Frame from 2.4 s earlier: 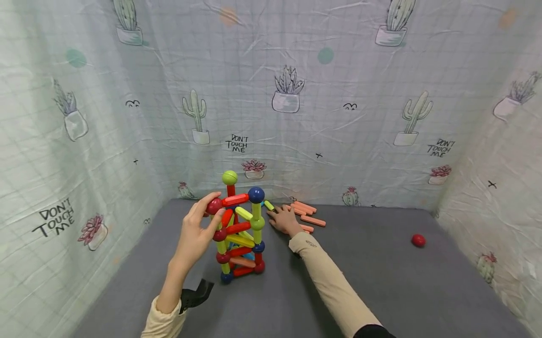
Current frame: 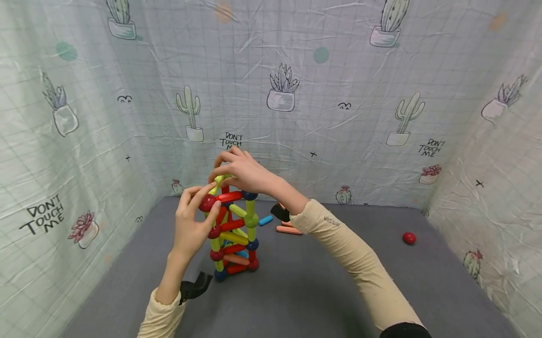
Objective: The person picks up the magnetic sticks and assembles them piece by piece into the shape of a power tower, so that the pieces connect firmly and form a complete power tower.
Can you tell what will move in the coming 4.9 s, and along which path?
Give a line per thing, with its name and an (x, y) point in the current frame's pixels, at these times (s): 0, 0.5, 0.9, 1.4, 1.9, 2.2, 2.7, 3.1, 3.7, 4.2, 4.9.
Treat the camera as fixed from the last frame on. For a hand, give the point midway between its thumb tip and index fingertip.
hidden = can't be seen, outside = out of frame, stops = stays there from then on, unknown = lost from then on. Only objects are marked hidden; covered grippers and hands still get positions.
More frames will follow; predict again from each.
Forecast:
short blue magnetic stick: (266, 221) (266, 221) (266, 221) (266, 221) (266, 221) (264, 227) (261, 192) (243, 172) (239, 182) (237, 188) (233, 189)
left hand: (215, 196) (217, 196) (217, 195) (216, 196) (216, 196) (216, 197) (217, 195) (229, 198) (231, 198) (230, 197) (209, 198)
right hand: (214, 186) (219, 177) (224, 170) (260, 205) (265, 222) (263, 227) (253, 191) (237, 168) (232, 177) (238, 174) (282, 229)

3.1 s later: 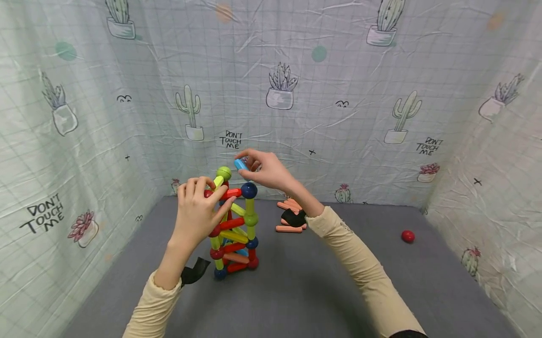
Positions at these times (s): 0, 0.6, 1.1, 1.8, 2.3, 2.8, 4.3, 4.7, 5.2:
short blue magnetic stick: (241, 166) (236, 175) (235, 181) (233, 182) (234, 182) (234, 180) (228, 175) stops
long peach magnetic stick: (289, 229) (289, 229) (289, 229) (284, 228) (286, 228) (283, 216) (223, 204) (225, 203) (229, 205)
left hand: (228, 195) (230, 196) (230, 195) (208, 196) (209, 197) (209, 196) (207, 196) (210, 195) (210, 229)
right hand: (236, 166) (231, 175) (237, 172) (282, 227) (287, 230) (283, 219) (226, 206) (233, 210) (252, 217)

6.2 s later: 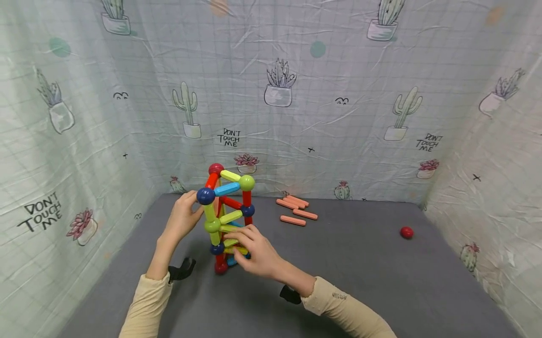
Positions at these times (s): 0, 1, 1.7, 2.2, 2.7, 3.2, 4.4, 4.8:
short lime-green magnetic stick: (230, 176) (229, 175) (230, 175) (230, 174) (230, 174) (230, 175) (225, 188) (225, 188)
short blue magnetic stick: (227, 189) (226, 188) (226, 188) (227, 188) (228, 187) (228, 188) (210, 181) (210, 181)
long peach magnetic stick: (293, 221) (292, 222) (247, 213) (227, 205) (225, 201) (230, 202) (215, 204) (215, 205)
left hand: (204, 200) (213, 196) (212, 197) (214, 197) (212, 197) (208, 223) (201, 200) (192, 189)
right hand: (230, 243) (288, 223) (244, 216) (225, 209) (226, 206) (251, 206) (231, 240) (283, 214)

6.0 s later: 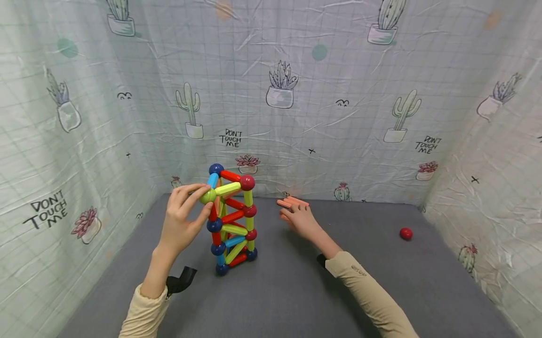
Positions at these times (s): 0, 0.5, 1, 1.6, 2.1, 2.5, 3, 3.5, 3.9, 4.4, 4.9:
long peach magnetic stick: (289, 218) (241, 211) (227, 207) (230, 200) (234, 202) (234, 202) (235, 202) (235, 201) (235, 200) (236, 198) (234, 195)
long peach magnetic stick: (285, 204) (285, 204) (285, 204) (285, 204) (285, 204) (285, 204) (287, 204) (291, 212) (271, 166) (223, 139) (219, 139)
right hand: (281, 218) (237, 215) (224, 210) (222, 207) (248, 197) (289, 195) (289, 210) (293, 214) (267, 172) (218, 147) (259, 158)

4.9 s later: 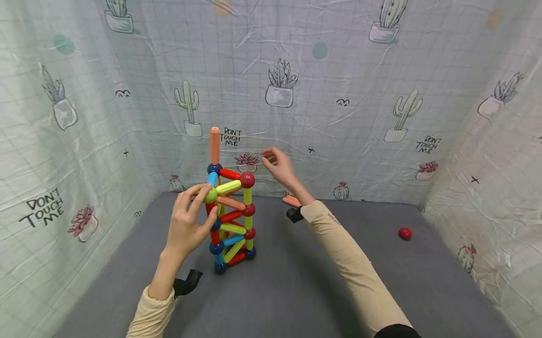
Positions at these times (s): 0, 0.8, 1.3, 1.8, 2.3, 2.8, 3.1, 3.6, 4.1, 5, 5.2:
long peach magnetic stick: (291, 202) (290, 202) (292, 209) (275, 167) (250, 155) (248, 156) (249, 157) (249, 156) (250, 158) (251, 151) (251, 157)
long peach magnetic stick: (294, 198) (294, 198) (294, 198) (294, 198) (294, 198) (294, 198) (294, 198) (295, 200) (300, 210) (237, 171) (208, 179)
right hand: (258, 158) (292, 207) (296, 207) (275, 172) (246, 159) (285, 172) (296, 191) (297, 203) (302, 209) (234, 166) (207, 175)

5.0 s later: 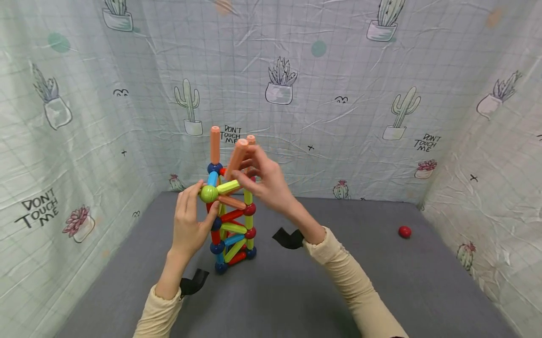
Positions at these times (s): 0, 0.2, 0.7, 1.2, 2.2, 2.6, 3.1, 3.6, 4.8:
long peach magnetic stick: (251, 147) (250, 153) (249, 154) (250, 153) (249, 153) (249, 153) (249, 157) (249, 154) (232, 151)
long peach magnetic stick: (236, 160) (207, 170) (205, 168) (205, 167) (207, 167) (208, 164) (209, 163) stops
red magnetic ball: (404, 232) (404, 232) (404, 232) (404, 232) (344, 177) (315, 151) (222, 128) (215, 134) (218, 131)
left hand: (207, 193) (204, 191) (204, 188) (203, 183) (204, 170) (206, 163) (208, 162) (210, 161) (200, 141)
right hand: (233, 163) (207, 172) (257, 187) (374, 210) (380, 211) (314, 153) (219, 132) (239, 130) (229, 153)

